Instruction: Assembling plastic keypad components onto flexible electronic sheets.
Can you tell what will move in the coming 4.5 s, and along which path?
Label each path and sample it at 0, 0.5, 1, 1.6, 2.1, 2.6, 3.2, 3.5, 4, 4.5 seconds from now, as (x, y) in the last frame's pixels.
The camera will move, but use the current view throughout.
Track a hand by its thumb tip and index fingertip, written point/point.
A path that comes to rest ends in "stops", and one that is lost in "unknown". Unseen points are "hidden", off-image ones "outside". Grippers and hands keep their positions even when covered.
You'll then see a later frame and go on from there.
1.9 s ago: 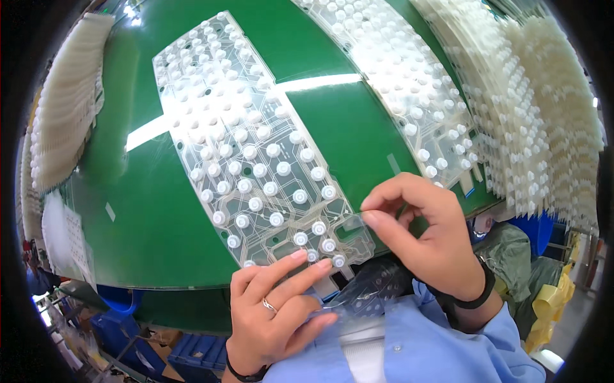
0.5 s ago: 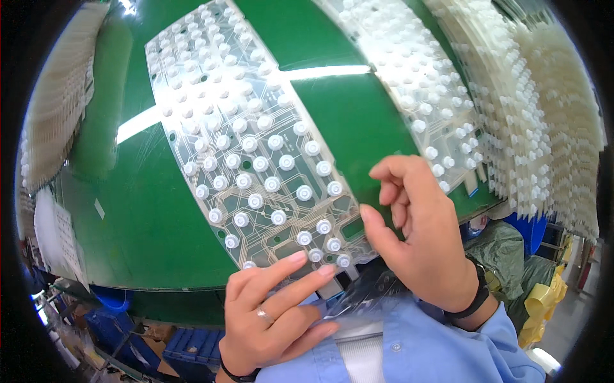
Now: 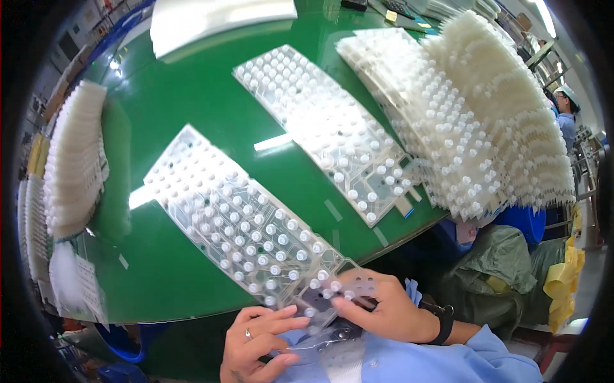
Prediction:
clear keypad sheet with white domes: (245, 225) (317, 132) (318, 150) (318, 194) (396, 104) (430, 115) stops
clear keypad sheet with white domes: (326, 124) (326, 124) (333, 144) (346, 193) (472, 90) hidden hidden hidden hidden hidden
clear backing film with small dot stickers: (326, 337) (342, 324) (375, 310) (383, 317) (350, 320) (350, 319) (308, 270) (307, 272) (300, 329) (268, 363)
clear keypad sheet with white domes: hidden hidden hidden hidden hidden hidden (63, 148) (39, 146) (152, 200) (171, 179)
left hand: (303, 357)/(285, 353) (307, 340)/(295, 339) (350, 318)/(333, 318) (363, 315)/(347, 311) (312, 331)/(301, 329) (328, 320)/(318, 306) (62, 219)/(58, 203) (35, 201)/(38, 197) (260, 331)/(236, 302) (242, 368)/(240, 362)
right hand: (339, 300)/(334, 288) (396, 182)/(395, 154) (394, 210)/(391, 184) (400, 272)/(398, 245) (496, 204)/(503, 160) (375, 300)/(371, 253) (328, 262)/(325, 254) (329, 265)/(327, 257) (315, 322)/(304, 312) (205, 289)/(168, 248)

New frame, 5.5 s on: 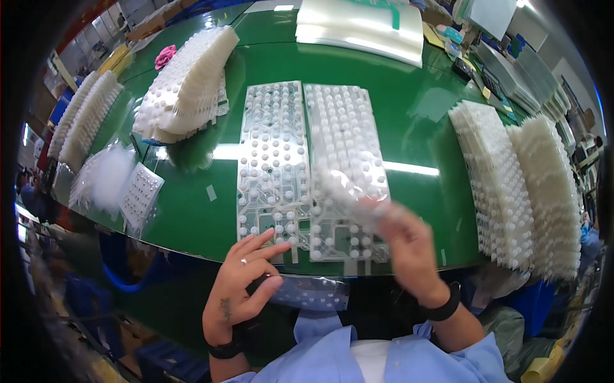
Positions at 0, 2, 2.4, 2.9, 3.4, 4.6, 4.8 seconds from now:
clear backing film with small dot stickers: (309, 293) (412, 315) (417, 310) (434, 305) (424, 299) stops
clear keypad sheet with white domes: (347, 158) (423, 197) stops
left hand: (284, 288)/(275, 285) (400, 317)/(392, 307) (407, 314)/(400, 307) (418, 310)/(412, 303) (407, 303)/(401, 295) stops
right hand: (388, 224)/(377, 201) (424, 313)/(421, 303) (429, 313)/(426, 301) (448, 303)/(453, 292) (455, 250)/(456, 248) (448, 249)/(449, 246) (447, 251)/(450, 244)

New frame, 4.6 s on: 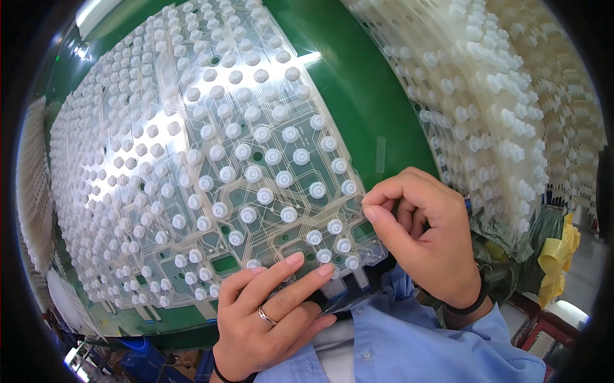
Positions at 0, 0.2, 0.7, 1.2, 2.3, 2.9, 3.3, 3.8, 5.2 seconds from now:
clear backing film with small dot stickers: (350, 299) (349, 301) (341, 325) (348, 323) (373, 289) (373, 288) (373, 286) (375, 282) (381, 278)
clear keypad sheet with white domes: (257, 134) (255, 136) (266, 146) (266, 146) (269, 144) (269, 146) (269, 144) (267, 137) (255, 132)
left hand: (326, 321)/(303, 319) (326, 319)/(302, 321) (327, 333)/(300, 332) (327, 329)/(301, 336) (347, 309)/(328, 310) (349, 309)/(328, 311) (346, 306)/(328, 307) (346, 304)/(329, 304) (357, 289)/(337, 289)
right hand: (373, 210)/(372, 205) (373, 211)/(372, 202) (373, 327)/(373, 304) (390, 325)/(389, 320) (388, 229)/(381, 222) (388, 227)/(382, 221) (386, 229)/(379, 220) (390, 205)/(402, 163) (389, 220)/(393, 214)

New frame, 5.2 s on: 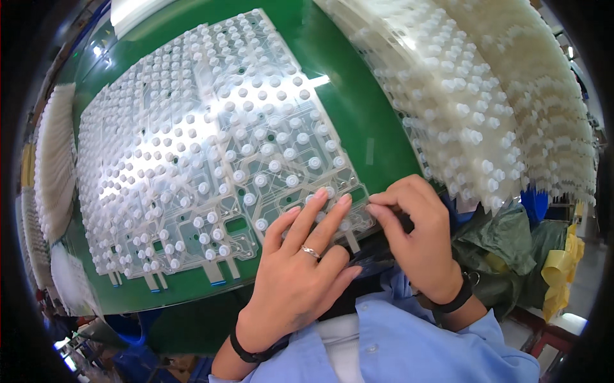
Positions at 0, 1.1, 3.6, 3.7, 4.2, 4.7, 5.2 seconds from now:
clear backing film with small dot stickers: (372, 260) (364, 288) (369, 274) (367, 279) (348, 320) (289, 291) (324, 308)
clear keypad sheet with white domes: (273, 129) (276, 131) (278, 137) (277, 134) (299, 134) (435, 80) (421, 82)
clear keypad sheet with white domes: (182, 153) (182, 153) (182, 153) (182, 153) (182, 153) (187, 144) (201, 161)
left hand: (350, 271)/(332, 267) (362, 309)/(348, 301) (342, 290)/(326, 285) (341, 291)/(324, 286) (333, 332)/(316, 326) (261, 301)/(243, 290) (332, 313)/(310, 302)
right hand: (378, 208)/(381, 202) (378, 282)/(378, 270) (368, 208)/(378, 178) (376, 197)/(389, 164) (389, 264)/(386, 234) (534, 159)/(531, 130) (344, 308)/(339, 295)

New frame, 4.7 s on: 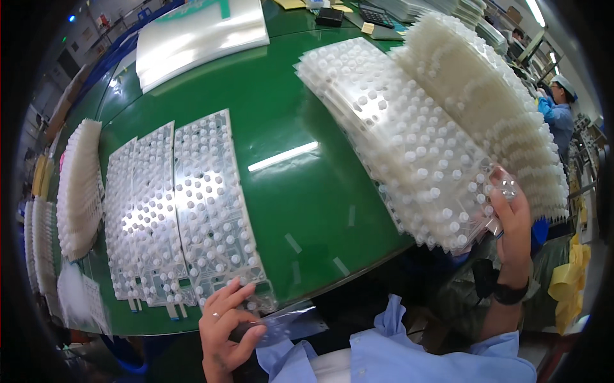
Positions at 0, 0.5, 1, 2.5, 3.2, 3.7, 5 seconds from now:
clear backing film with small dot stickers: (291, 324) (319, 334) (309, 329) (321, 327) (320, 327) (320, 320) (339, 318)
clear keypad sheet with white domes: (408, 144) (385, 156) stops
clear keypad sheet with white domes: (211, 206) (224, 221) (224, 221) (238, 217) (237, 218) (239, 218) (249, 232)
left hand: (267, 331)/(252, 322) (325, 340)/(307, 331) (304, 344)/(284, 337) (305, 340)/(285, 337) (305, 339)/(285, 336) (303, 335)/(284, 332) (323, 334)/(303, 329)
right hand: (498, 193)/(496, 167) (334, 333)/(328, 321) (335, 325)/(330, 319) (317, 255)/(316, 252) (317, 256)/(315, 251) (320, 250)/(313, 222) (337, 270)/(333, 267)

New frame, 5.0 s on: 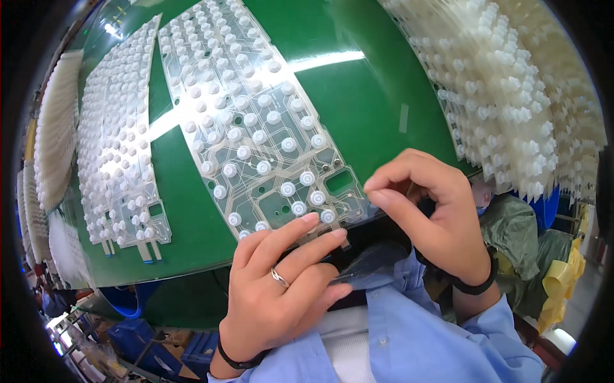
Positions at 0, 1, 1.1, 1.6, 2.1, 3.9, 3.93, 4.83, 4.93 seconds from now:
clear backing film with small dot stickers: (369, 268) (364, 268) (363, 268) (366, 264) (352, 283) (348, 272) (347, 273) (346, 266) (347, 267)
clear keypad sheet with white domes: (248, 115) (248, 121) (249, 121) (248, 119) (220, 114) (442, 27) stops
clear keypad sheet with white domes: (125, 136) (125, 136) (125, 136) (125, 136) (125, 136) (125, 136) (125, 136) (254, 108) (254, 108)
left hand: (346, 289)/(319, 281) (339, 289)/(316, 281) (339, 287)/(316, 280) (339, 286)/(316, 279) (333, 298)/(310, 291) (346, 296)/(332, 290) (346, 297)/(332, 291) (314, 284)/(295, 280) (314, 286)/(295, 281)
right hand: (380, 197)/(375, 192) (370, 196)/(365, 190) (370, 197)/(364, 190) (368, 207)/(365, 187) (364, 168)/(354, 139) (356, 269)/(351, 251) (356, 271)/(350, 256) (360, 166)/(359, 162) (360, 167)/(358, 162)

